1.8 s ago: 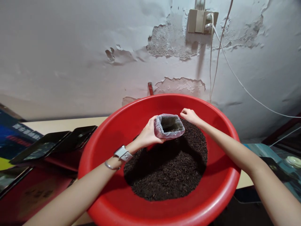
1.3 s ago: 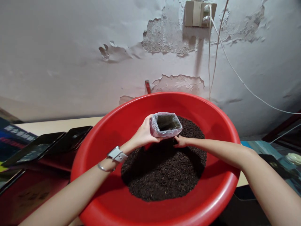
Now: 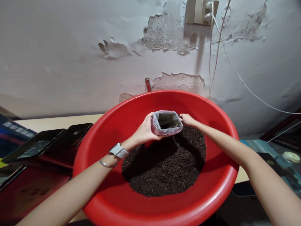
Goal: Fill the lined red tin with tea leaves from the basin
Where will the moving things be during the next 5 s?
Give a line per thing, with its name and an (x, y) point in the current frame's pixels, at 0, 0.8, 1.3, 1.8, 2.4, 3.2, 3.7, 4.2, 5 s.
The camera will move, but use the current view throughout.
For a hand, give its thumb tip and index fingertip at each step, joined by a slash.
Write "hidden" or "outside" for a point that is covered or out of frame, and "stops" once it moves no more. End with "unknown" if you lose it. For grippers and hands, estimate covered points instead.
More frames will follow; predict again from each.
right hand: (176, 118)/(178, 121) (179, 112)/(179, 116) (174, 143)/(178, 141) unknown

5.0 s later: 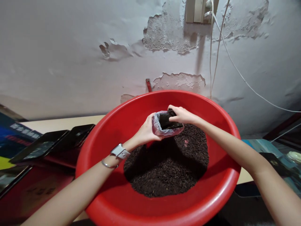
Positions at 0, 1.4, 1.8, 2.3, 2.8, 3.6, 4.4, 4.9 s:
right hand: (170, 119)/(167, 112) (171, 151)/(170, 140) (169, 151)/(171, 146) (175, 128)/(176, 128) (172, 105)/(174, 109) (184, 134)/(185, 135) (182, 166)/(180, 160) (185, 139)/(180, 135)

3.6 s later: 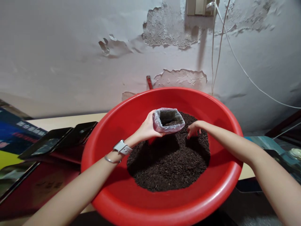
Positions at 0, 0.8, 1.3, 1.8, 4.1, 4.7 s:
right hand: (185, 131)/(187, 132) (184, 162)/(181, 156) (186, 136)/(181, 132) (168, 121)/(168, 115) (173, 116)/(174, 111) (194, 118)/(193, 119)

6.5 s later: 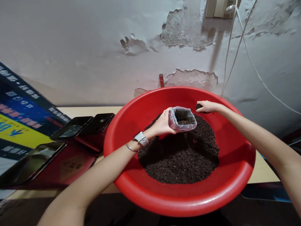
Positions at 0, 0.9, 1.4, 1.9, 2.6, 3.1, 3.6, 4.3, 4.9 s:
right hand: (196, 112)/(197, 109) (192, 122)/(193, 119) unknown

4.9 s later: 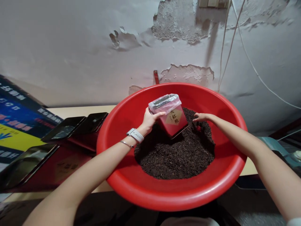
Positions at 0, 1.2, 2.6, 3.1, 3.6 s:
right hand: (193, 121)/(193, 118) (187, 129)/(187, 124) unknown

